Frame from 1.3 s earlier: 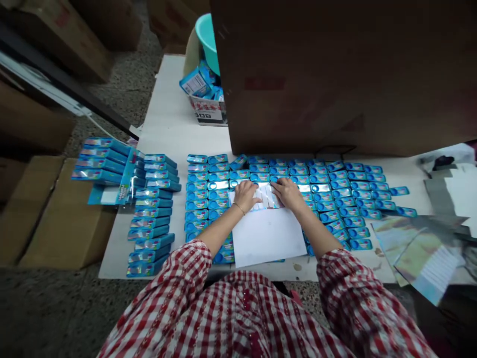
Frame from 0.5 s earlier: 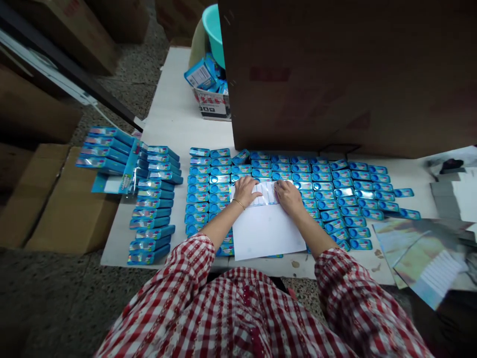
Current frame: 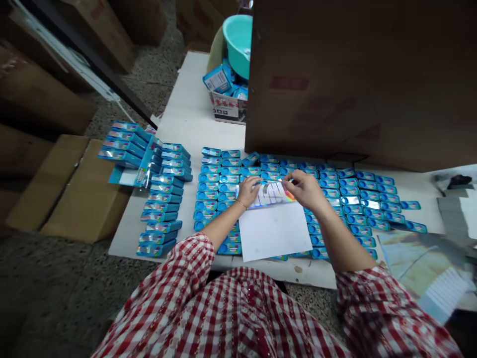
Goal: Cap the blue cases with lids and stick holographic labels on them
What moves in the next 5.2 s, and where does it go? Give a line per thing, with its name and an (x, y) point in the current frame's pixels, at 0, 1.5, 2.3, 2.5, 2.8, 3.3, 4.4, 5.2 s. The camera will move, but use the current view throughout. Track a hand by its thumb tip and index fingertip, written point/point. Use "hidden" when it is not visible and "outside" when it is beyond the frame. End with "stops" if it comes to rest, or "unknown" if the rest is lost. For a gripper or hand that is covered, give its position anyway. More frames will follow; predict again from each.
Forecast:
white label backing sheet: (274, 224) (261, 210) (276, 227) (277, 232) (277, 234) (287, 233) (290, 229) (284, 218)
holographic label strip: (273, 180) (207, 175) hidden hidden hidden hidden hidden hidden
holographic label strip: hidden hidden hidden hidden hidden hidden (299, 189) (256, 183)
left hand: (262, 184)/(263, 181) (200, 171)/(204, 170) (285, 206)/(278, 199) (283, 212)/(280, 199) (292, 219)/(290, 213) (296, 201)/(284, 202) (301, 197)/(289, 199) (248, 185)/(249, 182)
right hand: (283, 183)/(283, 186) (213, 174)/(211, 171) (279, 223)/(270, 216) (297, 222)/(295, 209) (298, 215)/(294, 209) (305, 207)/(297, 199) (306, 199)/(297, 193) (264, 182)/(265, 186)

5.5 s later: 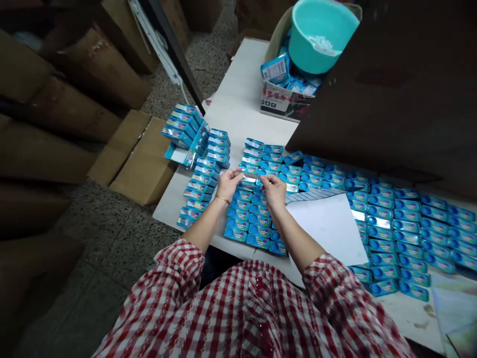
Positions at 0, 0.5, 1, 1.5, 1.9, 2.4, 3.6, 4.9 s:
white label backing sheet: (326, 228) (326, 228) (326, 228) (318, 231) (323, 237) (326, 236) (318, 234) (329, 238)
holographic label strip: (252, 175) (242, 168) (243, 169) hidden hidden hidden hidden hidden
holographic label strip: hidden hidden hidden hidden hidden (365, 212) (240, 176) hidden
left hand: (246, 173)/(244, 169) (235, 165)/(234, 160) (235, 168)/(240, 166) (319, 202)/(313, 190) (318, 206)/(318, 197) (320, 204)/(320, 196) (233, 173)/(232, 168) (332, 211)/(327, 197)
right hand: (262, 174)/(261, 178) (250, 166)/(249, 169) (249, 174)/(246, 168) (335, 208)/(334, 202) (346, 201)/(339, 191) (369, 213)/(362, 212) (250, 174)/(248, 176) (344, 216)/(338, 210)

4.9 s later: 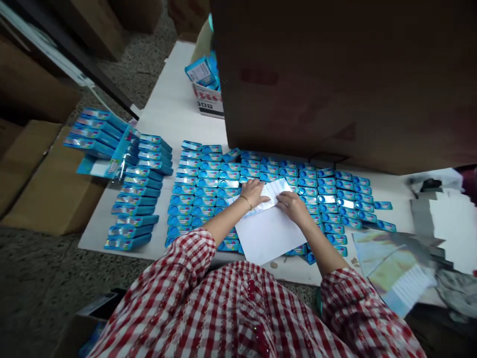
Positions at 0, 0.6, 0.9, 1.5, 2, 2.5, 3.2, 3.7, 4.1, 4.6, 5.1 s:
white label backing sheet: (268, 223) (273, 222) (276, 223) (278, 218) (278, 218) (278, 218) (275, 222) (265, 208) (312, 222) (302, 334) (316, 345)
holographic label strip: hidden hidden (301, 192) (206, 195) (178, 189) (181, 189) hidden hidden hidden hidden hidden
left hand: (268, 198)/(264, 186) (270, 196)/(267, 186) (270, 194)/(268, 184) (200, 196)/(201, 188) (170, 187)/(169, 181) (173, 191)/(177, 186) (228, 208)/(232, 198) (263, 229)/(262, 216) (346, 321)/(338, 301) outside outside/(373, 340)
right hand: (278, 200)/(275, 196) (287, 188)/(281, 183) (303, 189)/(299, 190) (211, 194)/(216, 195) (185, 187)/(185, 190) (188, 192)/(186, 187) (268, 228)/(270, 211) (268, 256)/(271, 255) (342, 330)/(338, 329) outside unknown

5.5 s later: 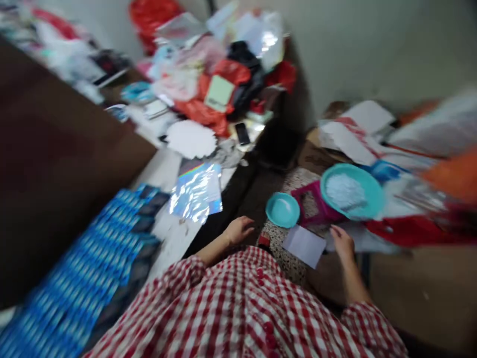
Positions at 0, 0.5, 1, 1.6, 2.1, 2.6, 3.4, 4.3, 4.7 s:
holographic label sheet: (200, 193) (200, 193) (203, 210) (178, 271) (101, 318) (77, 343) outside stops
left hand: (250, 228)/(251, 223) (206, 226)/(206, 224) (183, 225)/(178, 212) (167, 290)/(169, 291) (54, 338)/(73, 317) outside/(40, 341) outside outside outside
right hand: (327, 229)/(325, 225) (225, 206)/(229, 203) (212, 206)/(210, 208) (168, 260)/(165, 257) (73, 301)/(57, 306) (56, 322)/(42, 331) outside outside outside

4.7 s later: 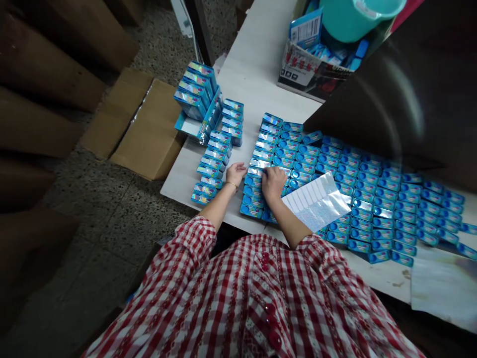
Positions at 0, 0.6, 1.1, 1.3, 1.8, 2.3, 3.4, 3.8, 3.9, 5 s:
holographic label sheet: (315, 204) (312, 210) (316, 214) (318, 215) (315, 216) (318, 214) (319, 209) (319, 209) (319, 209) (312, 209)
holographic label strip: hidden hidden hidden hidden hidden hidden (321, 182) (256, 183) (254, 182) hidden
left hand: (248, 171)/(247, 164) (311, 186)/(306, 181) (316, 183)/(312, 185) (319, 183)/(314, 185) (318, 183)/(314, 186) (320, 184)/(318, 187) (309, 177)/(307, 176) (248, 181)/(246, 175) (245, 180)/(243, 173) (309, 182)/(307, 178)
right hand: (264, 173)/(262, 171) (333, 177)/(323, 169) (331, 190)/(323, 183) (335, 187)/(327, 179) (334, 190)/(324, 182) (332, 189)/(324, 182) (335, 181)/(331, 183) (268, 181)/(265, 184) (265, 181)/(261, 184) (344, 184)/(336, 171)

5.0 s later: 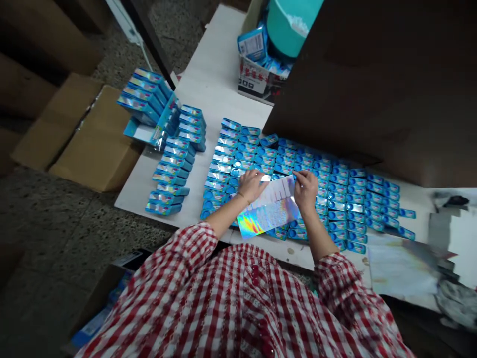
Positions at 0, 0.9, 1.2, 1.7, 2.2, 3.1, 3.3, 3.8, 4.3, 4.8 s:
holographic label sheet: (268, 207) (267, 208) (268, 206) (268, 206) (268, 206) (253, 214) (250, 217) (264, 203) (277, 202) (283, 194)
holographic label strip: hidden (299, 190) (245, 194) (209, 193) (210, 195) hidden hidden hidden hidden hidden
left hand: (264, 181)/(263, 177) (275, 176)/(277, 178) (239, 197)/(237, 187) (201, 190)/(198, 183) (200, 196)/(206, 191) (232, 210)/(229, 196) (231, 212)/(230, 198) (229, 207)/(218, 188) (251, 199)/(246, 181) (255, 197)/(255, 188)
right hand: (294, 180)/(286, 169) (302, 191)/(299, 196) (253, 195)/(252, 198) (214, 193)/(214, 196) (217, 201)/(213, 194) (294, 209)/(294, 209) (282, 216)/(284, 208) (292, 218)/(290, 213) (315, 208)/(317, 197) (319, 213)/(321, 200)

